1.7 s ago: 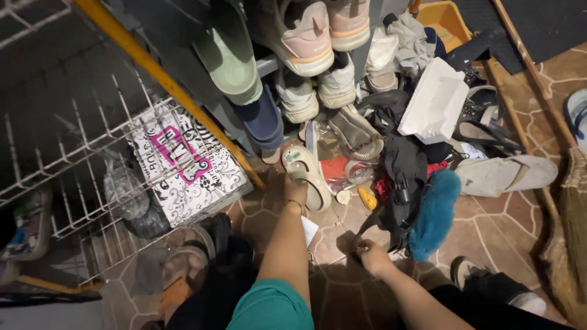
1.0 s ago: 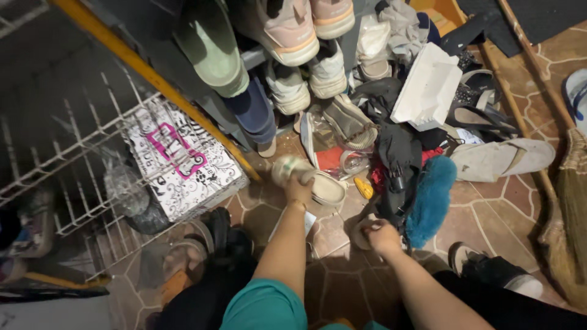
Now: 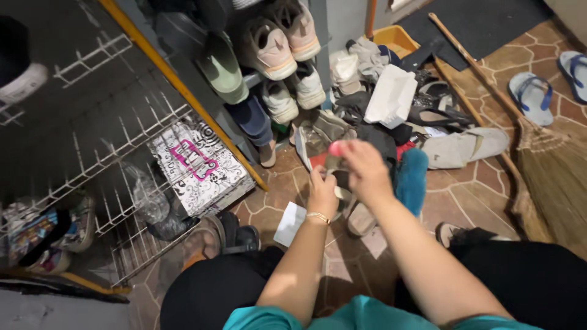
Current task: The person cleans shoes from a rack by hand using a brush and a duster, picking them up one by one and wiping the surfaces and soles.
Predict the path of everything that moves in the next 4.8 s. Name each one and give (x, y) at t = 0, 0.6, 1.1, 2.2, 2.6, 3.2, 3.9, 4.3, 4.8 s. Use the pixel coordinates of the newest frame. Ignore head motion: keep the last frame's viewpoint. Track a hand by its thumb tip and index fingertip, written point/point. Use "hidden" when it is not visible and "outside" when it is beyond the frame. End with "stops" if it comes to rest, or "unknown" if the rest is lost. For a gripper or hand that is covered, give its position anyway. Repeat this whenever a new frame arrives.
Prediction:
cream clog with charms: (338, 176) (340, 183) (332, 185) (313, 171) (315, 182) (334, 168) (339, 173) (342, 177) (338, 175)
small red shoe brush: (336, 151) (361, 170) (368, 170) (361, 221) stops
left hand: (333, 184)/(334, 178) (330, 194)/(334, 184) (318, 194)/(319, 186) (301, 177)/(295, 172) (310, 180)/(298, 181) (292, 167)/(282, 168) (323, 166)/(321, 155) (329, 168)/(331, 159) (323, 168)/(327, 161)
right hand: (360, 163)/(354, 149) (365, 182)/(361, 169) (367, 183)/(364, 172) (364, 224)/(361, 220) (356, 202)/(349, 198) (365, 195)/(363, 196) (371, 205)/(368, 206) (394, 212)/(402, 218) (393, 228)/(405, 235)

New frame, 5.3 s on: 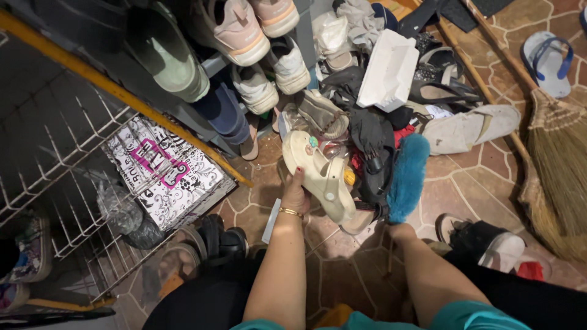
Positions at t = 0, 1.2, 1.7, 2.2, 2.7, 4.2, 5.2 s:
cream clog with charms: (318, 174) (247, 229) (244, 287) (230, 184) (265, 185) (310, 233) (323, 224)
fluffy blue duster: (407, 178) (362, 233) (357, 211) (438, 242) (394, 186) (530, 162) (437, 167)
left hand: (299, 169)/(304, 157) (275, 149)/(305, 129) (283, 152)/(317, 130) (229, 156)/(238, 137) (262, 153)/(267, 147) (281, 201)/(298, 195) (308, 196)/(325, 199)
right hand: (381, 224)/(389, 234) (409, 273)/(423, 256) (388, 234)/(382, 240) (492, 252)/(515, 243) (432, 223)/(450, 219) (568, 211)/outside (480, 208)/(505, 189)

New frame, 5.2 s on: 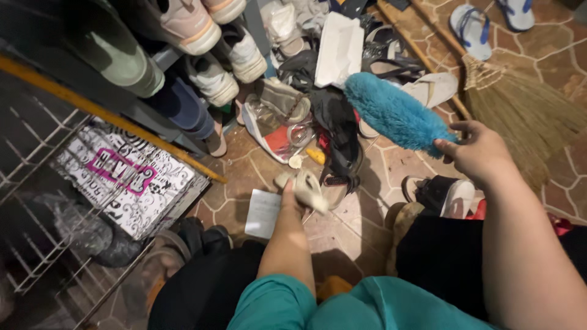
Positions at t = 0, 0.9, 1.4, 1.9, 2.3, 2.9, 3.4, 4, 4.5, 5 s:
cream clog with charms: (305, 190) (316, 198) (325, 200) (325, 200) (325, 200) (325, 200) (325, 200) (296, 214) (279, 185) (263, 159)
fluffy blue duster: (396, 113) (389, 113) (379, 109) (372, 112) (409, 94) (429, 92) (443, 122) (444, 145) stops
left hand: (288, 176)/(304, 177) (315, 197)/(304, 198) (382, 151)/(377, 143) (410, 168)/(412, 171) (392, 175)/(387, 179) (385, 180)/(395, 162) (319, 165)/(311, 157) (281, 209)/(279, 218) (289, 200)/(298, 204) (281, 187)/(286, 184)
right hand: (437, 146)/(454, 128) (432, 148)/(444, 131) (444, 139)/(442, 121) (437, 150)/(443, 119) (460, 139)/(477, 110) (479, 139)/(507, 112) (462, 154)/(485, 145) (395, 172)/(401, 168) (333, 185)/(327, 178) (323, 186)/(320, 178)

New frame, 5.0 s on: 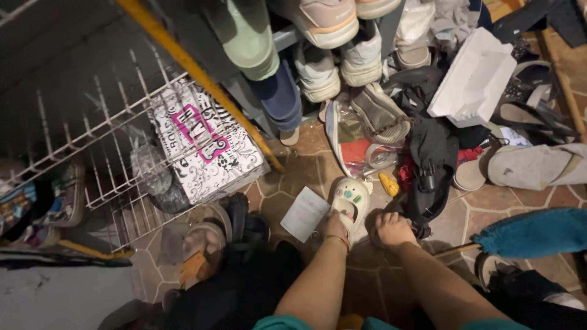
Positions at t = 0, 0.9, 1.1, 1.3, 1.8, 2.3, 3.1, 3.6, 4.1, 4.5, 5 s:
cream clog with charms: (349, 207) outside outside hidden outside outside (300, 218) (288, 207) (251, 215) (194, 226) (84, 225)
small red shoe brush: hidden (483, 152) (423, 168) (419, 255) (495, 186) (441, 197) (340, 262) (341, 228) (349, 215) (307, 241) (233, 221)
left hand: (335, 206)/(342, 204) (339, 176)/(382, 176) (348, 184)/(390, 180) (310, 196)/(365, 176) (373, 220)/(388, 212) (353, 190)/(366, 193) (275, 174)/(287, 167) (255, 172)/(266, 168) (221, 183)/(235, 174) (187, 204)/(199, 182) (134, 215)/(129, 184)
right hand: (383, 226)/(383, 215) (493, 163)/(481, 154) (443, 185)/(445, 165) (430, 274)/(429, 246) (493, 207)/(527, 173) (443, 215)/(457, 184) (375, 276)/(343, 249) (359, 242)/(351, 216) (353, 231)/(346, 203) (280, 252)/(295, 235) (211, 237)/(216, 208)

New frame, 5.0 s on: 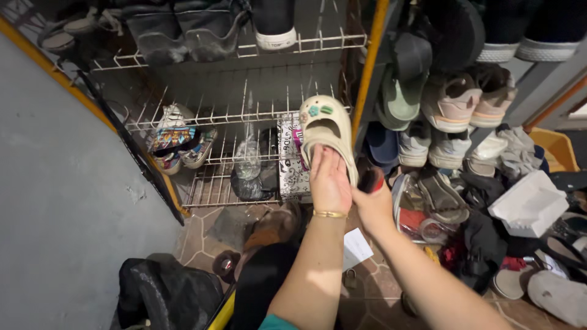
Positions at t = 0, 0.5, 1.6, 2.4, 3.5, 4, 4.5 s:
cream clog with charms: (327, 138) (330, 103) stops
small red shoe brush: (372, 180) (366, 116) (417, 189) (539, 246) (515, 238) (505, 231) (507, 242)
left hand: (325, 151)/(322, 138) (332, 156)/(325, 141) (375, 178)/(379, 173) (422, 222)/(425, 223) (452, 213)/(450, 209) (462, 241)/(455, 236) (460, 202)/(430, 210)
right hand: (349, 186)/(359, 172) (344, 117)/(346, 120) (398, 195)/(405, 191) (548, 242)/(534, 239) (512, 242)/(513, 240) (502, 235)/(504, 234) (504, 244)/(506, 244)

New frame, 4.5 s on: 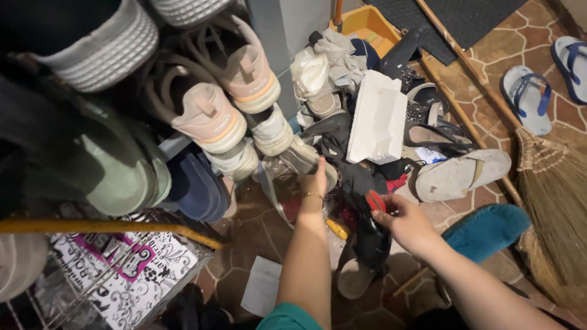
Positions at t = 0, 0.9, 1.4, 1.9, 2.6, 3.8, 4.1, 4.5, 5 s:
cream clog with charms: (307, 160) (307, 172) (305, 170) (318, 205) (274, 252) (274, 294) (300, 268) (284, 277) (274, 299)
small red shoe brush: (376, 204) (393, 218) (400, 221) (393, 226) (400, 313) outside outside (387, 325) (406, 295)
left hand: (320, 160)/(304, 179) (310, 173)/(313, 181) (302, 175)/(310, 179) (315, 227)/(322, 218) (305, 289)/(312, 254) outside/(315, 273) (322, 324)/(315, 267) outside/(313, 273) outside/(308, 272)
right hand: (375, 213)/(377, 204) (393, 231)/(395, 215) (398, 235)/(401, 222) (391, 240)/(393, 215) outside/(411, 311) outside outside/(385, 328) outside/(392, 322) (415, 309)/(412, 298)

